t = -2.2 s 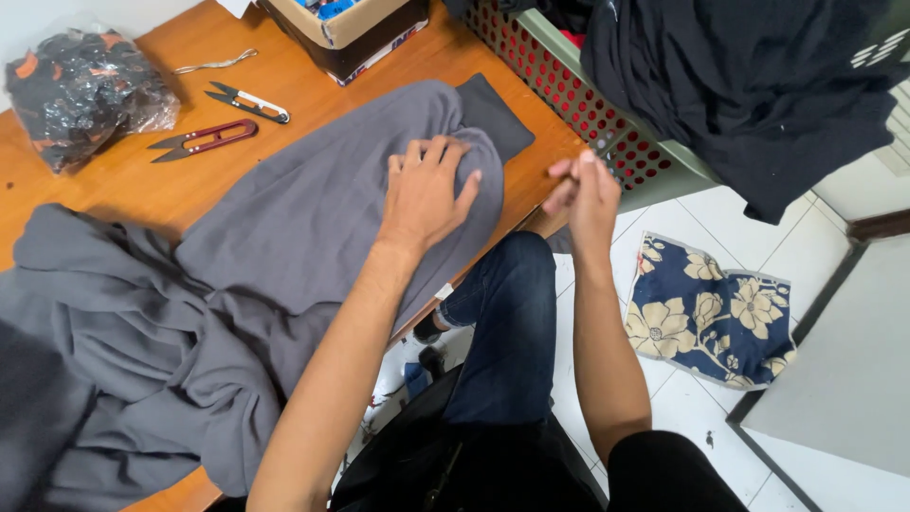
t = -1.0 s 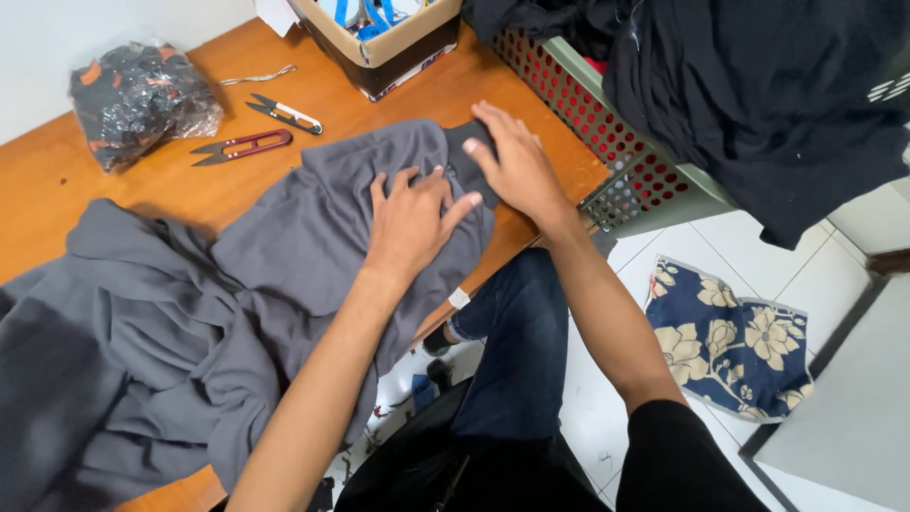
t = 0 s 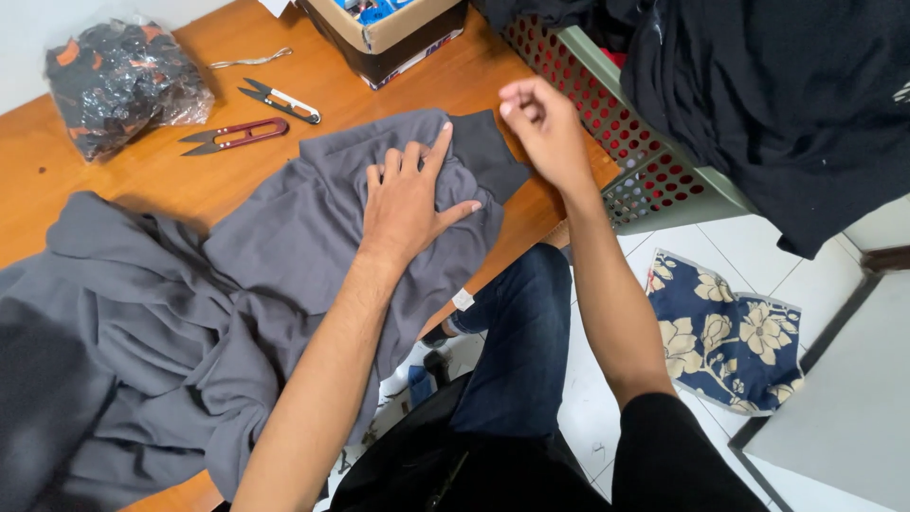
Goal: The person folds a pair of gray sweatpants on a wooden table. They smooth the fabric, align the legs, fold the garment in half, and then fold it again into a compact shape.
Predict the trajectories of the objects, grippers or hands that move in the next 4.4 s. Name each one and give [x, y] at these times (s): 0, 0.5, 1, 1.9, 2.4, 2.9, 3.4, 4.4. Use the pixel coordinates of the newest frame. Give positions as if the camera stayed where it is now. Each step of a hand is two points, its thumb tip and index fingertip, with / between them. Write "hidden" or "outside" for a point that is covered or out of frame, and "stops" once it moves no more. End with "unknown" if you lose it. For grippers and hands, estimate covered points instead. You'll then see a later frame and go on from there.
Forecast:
left hand: [477, 205]/[446, 128] [472, 250]/[467, 205] [471, 259]/[465, 204] [476, 265]/[478, 164] [477, 267]/[460, 168] [475, 265]/[457, 167] [478, 268]/[456, 171] [469, 141]/[454, 109]
right hand: [506, 103]/[502, 98] [494, 227]/[489, 224] [482, 235]/[481, 233] [487, 183]/[475, 147] [482, 137]/[493, 102] [516, 133]/[513, 130] [486, 215]/[482, 206] [530, 160]/[531, 152]

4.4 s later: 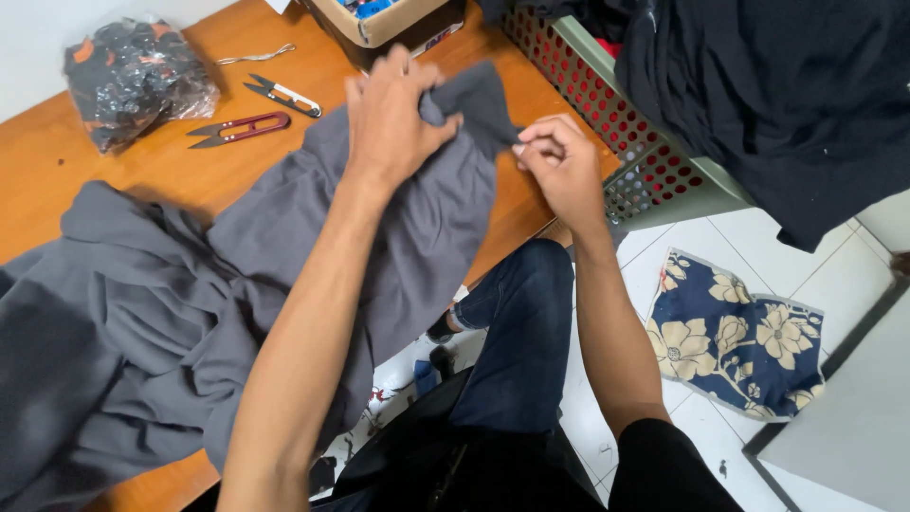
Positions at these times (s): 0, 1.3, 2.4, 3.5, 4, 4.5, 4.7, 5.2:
gray sweatpants: [220, 299] [173, 328] [190, 310] stops
left hand: [456, 127]/[440, 95] [417, 319]/[396, 260] [460, 232]/[439, 197] [438, 213]/[425, 234] [446, 214]/[424, 233] [445, 216]/[421, 225] [443, 208]/[421, 217] [426, 218]/[411, 164]
right hand: [518, 146]/[519, 137] [462, 218]/[474, 183] [481, 202]/[487, 182] [474, 229]/[475, 237] [466, 221]/[457, 219] [535, 195]/[551, 179] [457, 281]/[460, 239] [459, 291]/[461, 242]

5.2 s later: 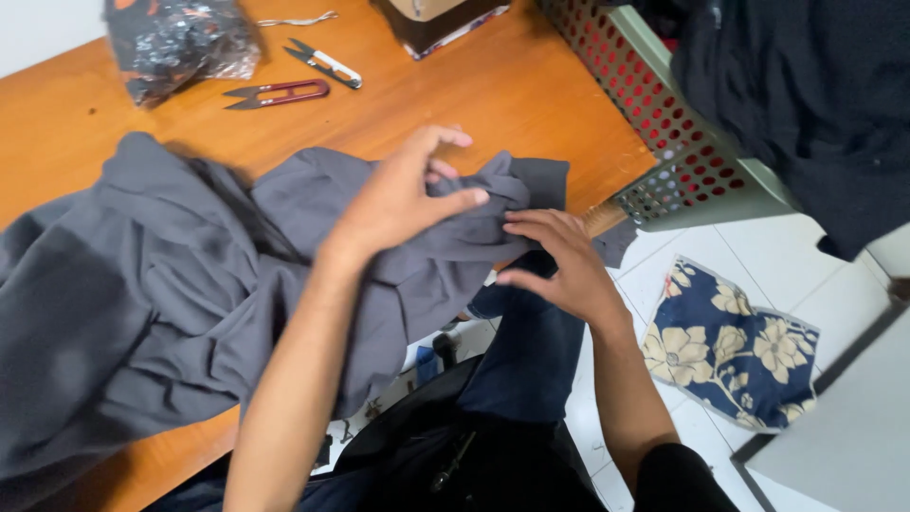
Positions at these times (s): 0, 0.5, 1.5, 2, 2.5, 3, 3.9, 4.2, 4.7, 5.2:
gray sweatpants: [227, 277] [243, 290] [191, 287] [195, 289] [193, 283] [198, 275] [138, 326] [64, 383] [88, 359] [64, 376]
left hand: [477, 199]/[466, 143] [337, 150]/[319, 160] [364, 283]/[323, 196] [360, 289]/[318, 197] [359, 285]/[316, 194] [362, 287]/[319, 194] [257, 428]/[226, 461] [291, 489]/[316, 462] outside outside
right hand: [496, 277]/[504, 227] [622, 61]/[629, 47] [390, 259]/[372, 207] [452, 155]/[448, 147] [466, 118]/[461, 127] [570, 95]/[568, 81] [346, 467]/[360, 413] [351, 445]/[353, 426] [440, 273]/[430, 198] [571, 125]/[562, 115]

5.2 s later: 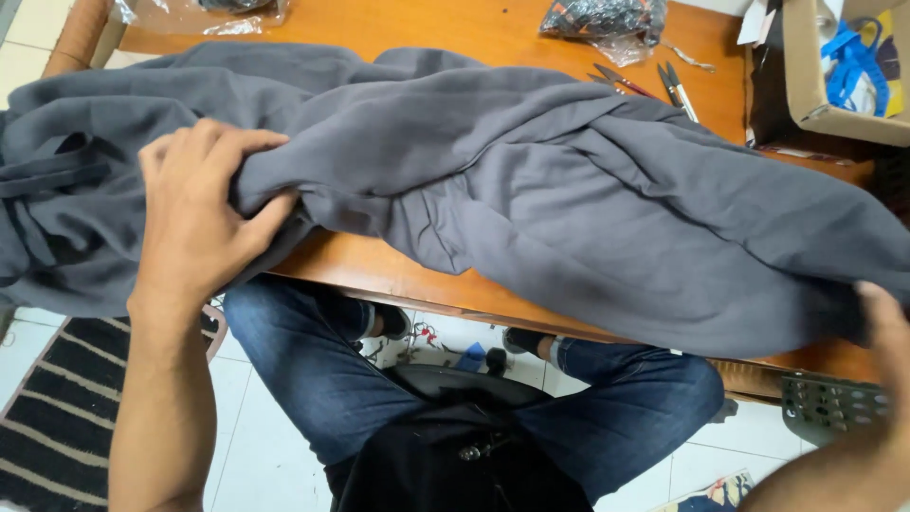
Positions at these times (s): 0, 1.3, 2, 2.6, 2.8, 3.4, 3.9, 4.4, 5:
gray sweatpants: [419, 171] [418, 177] [438, 171] [430, 173] [435, 171] [450, 200] [429, 203] [434, 191] [420, 190]
left hand: [285, 197]/[281, 143] [432, 231]/[424, 189] [462, 217]/[459, 216] [459, 223]/[459, 209] [405, 267]/[397, 242] [44, 318]/[28, 310] [250, 257]/[249, 222] [275, 241]/[267, 190] [276, 243]/[264, 186]
right hand: [873, 295]/[860, 281] [471, 215]/[469, 204] [478, 224]/[485, 206] [527, 218]/[511, 232] [516, 265]/[536, 225] [554, 251]/[559, 240] [463, 214]/[463, 214] [327, 196]/[322, 177] [352, 291]/[360, 291]

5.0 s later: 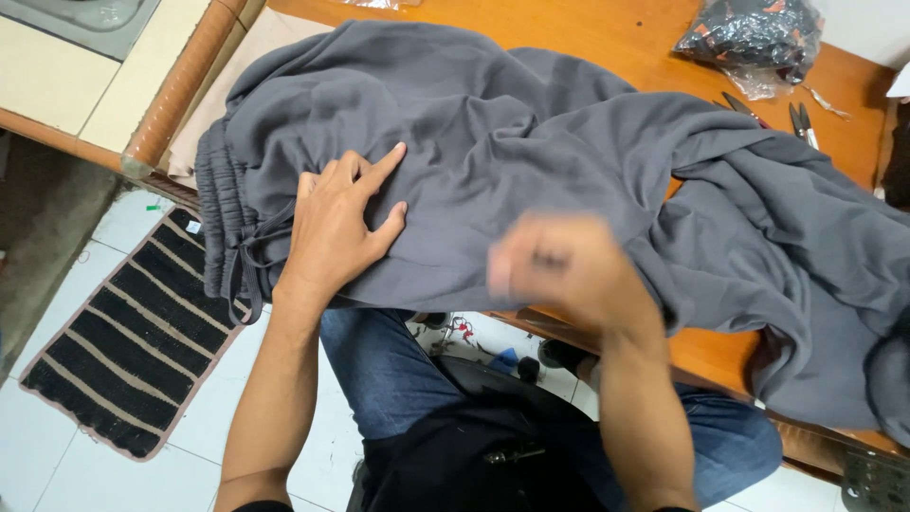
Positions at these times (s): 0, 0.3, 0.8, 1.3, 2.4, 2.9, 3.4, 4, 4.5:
gray sweatpants: [555, 185] [560, 194] [562, 195] [533, 182] [639, 178] [655, 175] [631, 169] [645, 171] [645, 171]
left hand: [400, 210]/[404, 153] [396, 204]/[396, 165] [270, 305]/[226, 301] [71, 112]/[93, 133] [308, 29]/outside [461, 186]/[463, 135] [476, 182]/[461, 168] [446, 184]/[464, 166] [443, 149]/[492, 133]
right hand: [489, 272]/[495, 274] [508, 332]/[497, 311] [619, 269]/[612, 259] [891, 145]/[874, 133] unknown

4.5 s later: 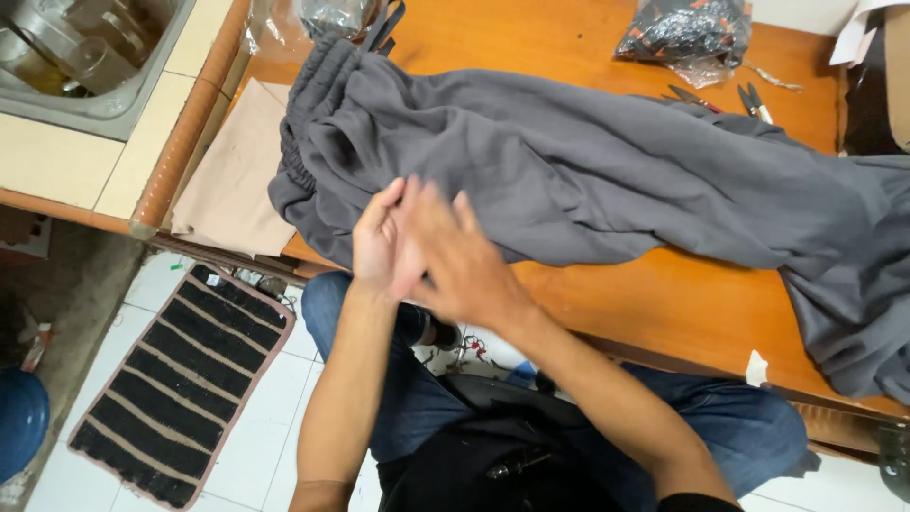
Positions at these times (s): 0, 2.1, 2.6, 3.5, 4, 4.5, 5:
gray sweatpants: [583, 178] [604, 185] [569, 193] [600, 187] [751, 204] [696, 203] [721, 194]
left hand: [398, 182]/[441, 161] [405, 179]/[370, 174] unknown
right hand: [409, 282]/[408, 217] [813, 297]/[820, 252] outside [785, 280]/[808, 272] outside outside outside

